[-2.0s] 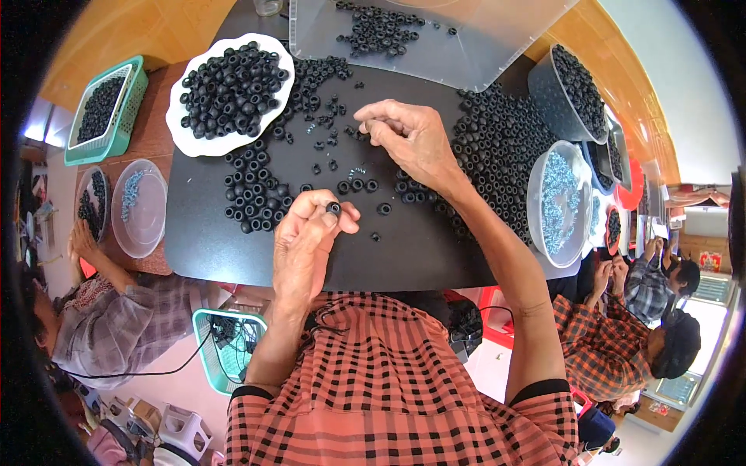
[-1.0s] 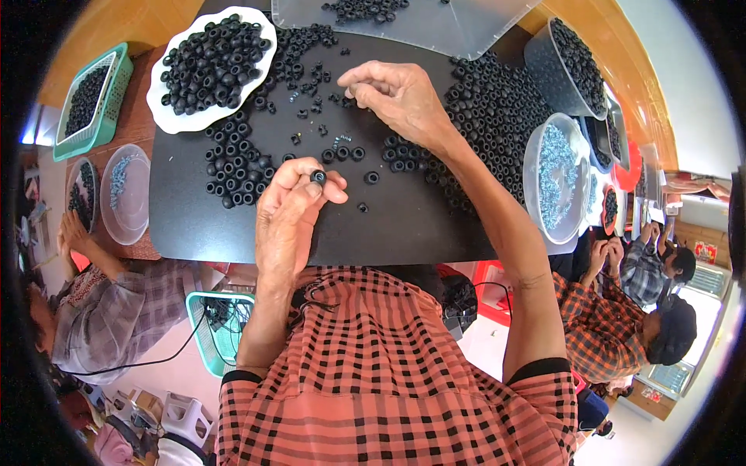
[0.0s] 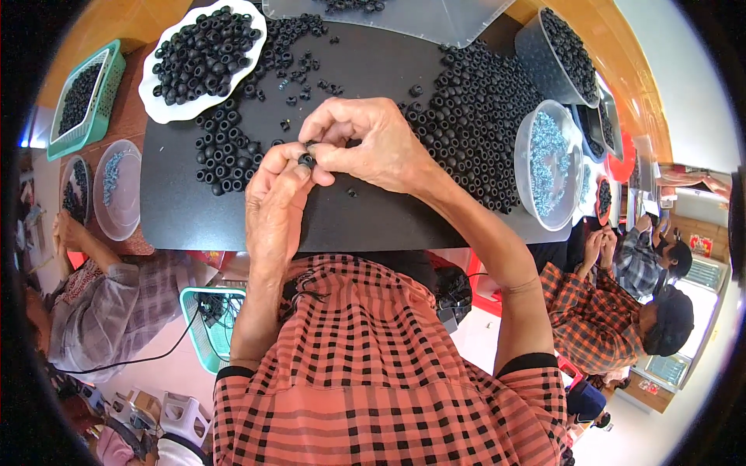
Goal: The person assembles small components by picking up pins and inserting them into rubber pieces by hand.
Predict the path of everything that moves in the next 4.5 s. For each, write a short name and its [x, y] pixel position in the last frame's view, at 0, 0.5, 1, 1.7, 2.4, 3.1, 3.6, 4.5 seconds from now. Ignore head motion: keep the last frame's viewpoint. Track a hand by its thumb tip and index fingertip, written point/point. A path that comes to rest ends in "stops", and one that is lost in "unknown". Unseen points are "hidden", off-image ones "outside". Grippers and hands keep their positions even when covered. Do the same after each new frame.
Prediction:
left hand: [299, 166]/[308, 148] [302, 164]/[315, 147] [307, 170]/[314, 154] [307, 161]/[316, 147] [307, 160]/[314, 152] [302, 165]/[320, 156] [317, 167]/[333, 162] [314, 166]/[329, 164]
right hand: [318, 157]/[309, 149] [328, 152]/[310, 152] [327, 157]/[314, 150] [322, 164]/[314, 135] [319, 167]/[314, 142] [542, 44]/[549, 36] [349, 77]/[341, 67] [362, 98]/[361, 85]

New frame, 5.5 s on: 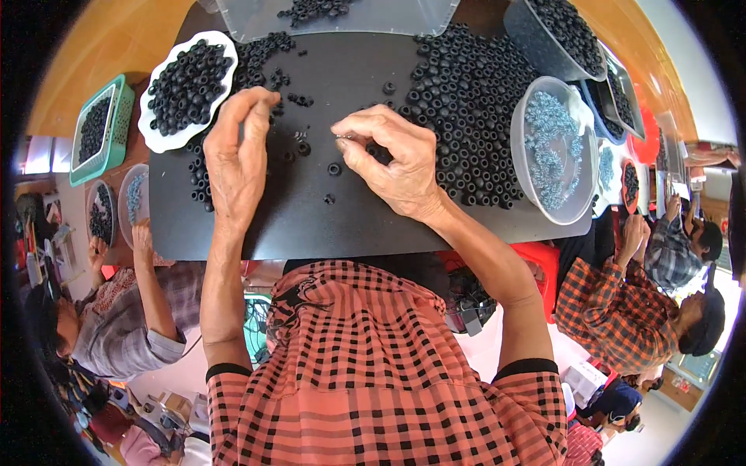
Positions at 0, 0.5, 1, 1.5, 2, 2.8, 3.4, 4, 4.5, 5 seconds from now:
black rubber ear tip: hidden hidden hidden [279, 182] [314, 164] [336, 169] [311, 177] [307, 168] [315, 168] [312, 166]
left hand: [260, 106]/[266, 98] [246, 190]/[247, 171] [258, 218]/[253, 194] [282, 196]/[279, 176] [314, 173]/[313, 153] [336, 180]/[336, 163] [311, 185]/[310, 172] [305, 177]/[308, 164] [316, 176]/[317, 167] [315, 174]/[316, 168]
right hand: [343, 146]/[338, 132] [343, 151]/[336, 137] [341, 151]/[334, 138] [339, 156]/[329, 144] [331, 166]/[322, 153] [339, 157]/[333, 150] [315, 103]/[303, 91] [322, 161]/[303, 159] [330, 165]/[321, 157] [328, 161]/[317, 154]

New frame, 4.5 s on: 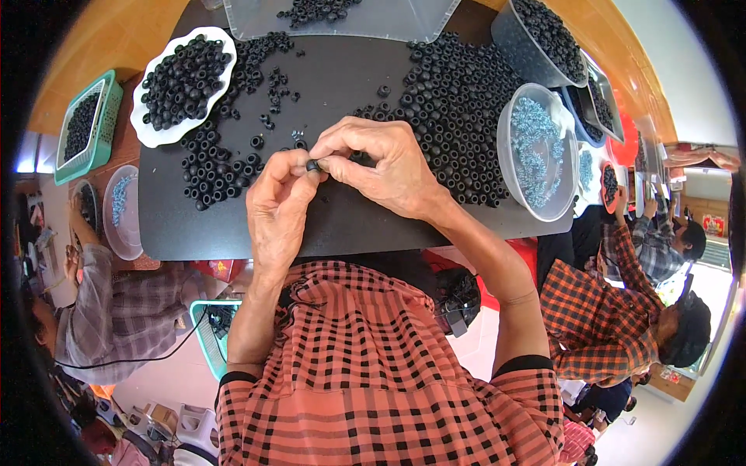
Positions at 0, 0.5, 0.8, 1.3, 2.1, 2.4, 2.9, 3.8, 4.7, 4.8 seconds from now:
black rubber ear tip: [258, 142] [258, 142] [258, 142] [258, 142] [258, 142] [258, 142] [258, 142] [258, 143] [316, 184] [319, 184]
left hand: [312, 173]/[314, 164] [312, 172]/[312, 165] [312, 173]/[314, 164] [304, 168]/[310, 154] [305, 168]/[313, 159] [297, 175]/[307, 166] [289, 178]/[300, 179] [306, 203]/[315, 199] [309, 186]/[322, 173] [311, 185]/[322, 172]
right hand: [329, 162]/[320, 154] [326, 158]/[316, 152] [324, 163]/[309, 156] [319, 175]/[306, 148] [314, 178]/[307, 147] [310, 184]/[306, 158] [523, 17]/[531, 12] [269, 147]/[258, 138] [335, 176]/[318, 161] [335, 181]/[320, 165]

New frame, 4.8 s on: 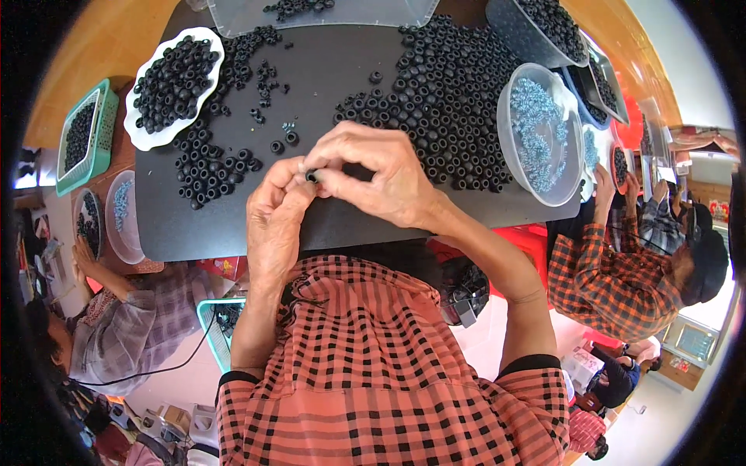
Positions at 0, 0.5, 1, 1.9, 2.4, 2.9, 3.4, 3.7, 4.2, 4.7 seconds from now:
black rubber ear tip: [311, 176] [289, 179] [286, 173] [305, 168] [292, 173] [285, 181] [283, 178] [285, 172] [303, 168] [303, 169]
left hand: [304, 178]/[315, 164] [286, 184]/[295, 172] [287, 177]/[296, 167] [299, 172]/[312, 163] [287, 177]/[296, 164] [284, 186]/[293, 175] [281, 183]/[291, 172] [282, 176]/[290, 160] [298, 173]/[309, 157] [302, 176]/[306, 165]
right hand: [328, 172]/[311, 157] [298, 122]/[292, 113] [304, 116]/[296, 107] [321, 163]/[312, 161] [312, 178]/[305, 170] [275, 114]/[267, 106] [269, 115]/[261, 99] [301, 165]/[297, 158] [320, 163]/[303, 159] [319, 169]/[309, 160]

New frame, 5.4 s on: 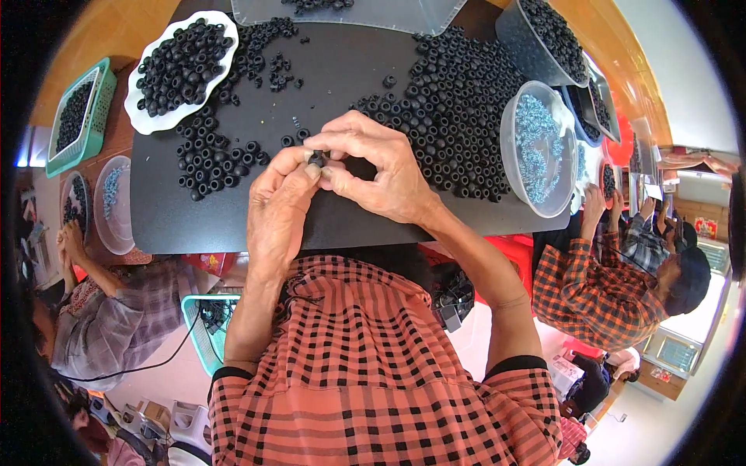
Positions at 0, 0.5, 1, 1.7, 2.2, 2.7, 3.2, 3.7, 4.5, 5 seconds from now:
left hand: [307, 164]/[322, 154] [309, 170]/[320, 163] [315, 176]/[328, 169] [308, 167]/[324, 160] [305, 177]/[320, 165] [302, 161]/[320, 156] [281, 166]/[297, 158] [301, 164]/[317, 163] [322, 179]/[336, 179] [304, 179]/[319, 183]
right hand: [328, 171]/[312, 146] [324, 180]/[310, 150] [328, 170]/[313, 158] [325, 176]/[309, 146] [319, 182]/[310, 157] [321, 172]/[314, 143] [372, 142]/[386, 121] [508, 19]/[511, 9] [315, 95]/[305, 86] [315, 146]/[304, 128]

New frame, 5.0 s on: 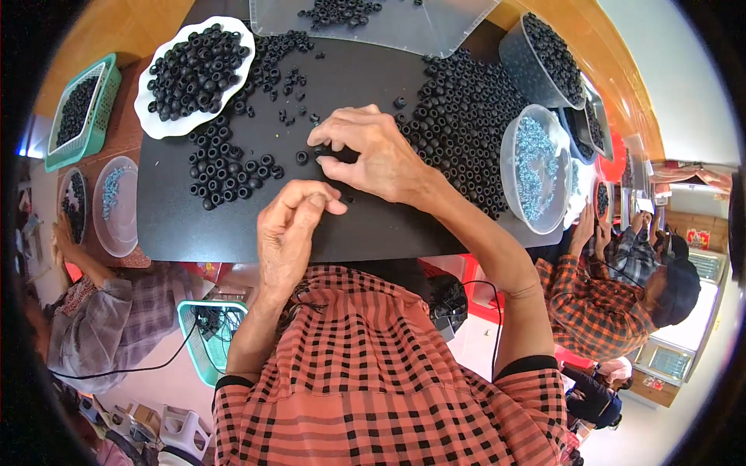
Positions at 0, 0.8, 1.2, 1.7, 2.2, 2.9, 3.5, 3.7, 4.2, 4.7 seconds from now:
black rubber ear tip: [321, 149] [322, 182] [316, 190] [314, 185] [312, 181] [319, 176] [322, 173] [317, 174] stops
left hand: [318, 195]/[332, 199] [313, 185]/[319, 166] [310, 196]/[317, 182] [309, 192]/[314, 177] [307, 186]/[314, 176] [312, 177]/[321, 170] [317, 175]/[325, 170] [313, 177]/[317, 168] [313, 175]/[320, 161] [304, 173]/[314, 162]
right hand: [328, 162]/[319, 145] [332, 181]/[323, 171] [338, 109]/[333, 100] [348, 84]/[341, 77] [401, 107]/[394, 99] [350, 114]/[341, 104] [347, 116]/[340, 106] [340, 110]/[333, 100] [339, 110]/[332, 99] [325, 168]/[322, 162]

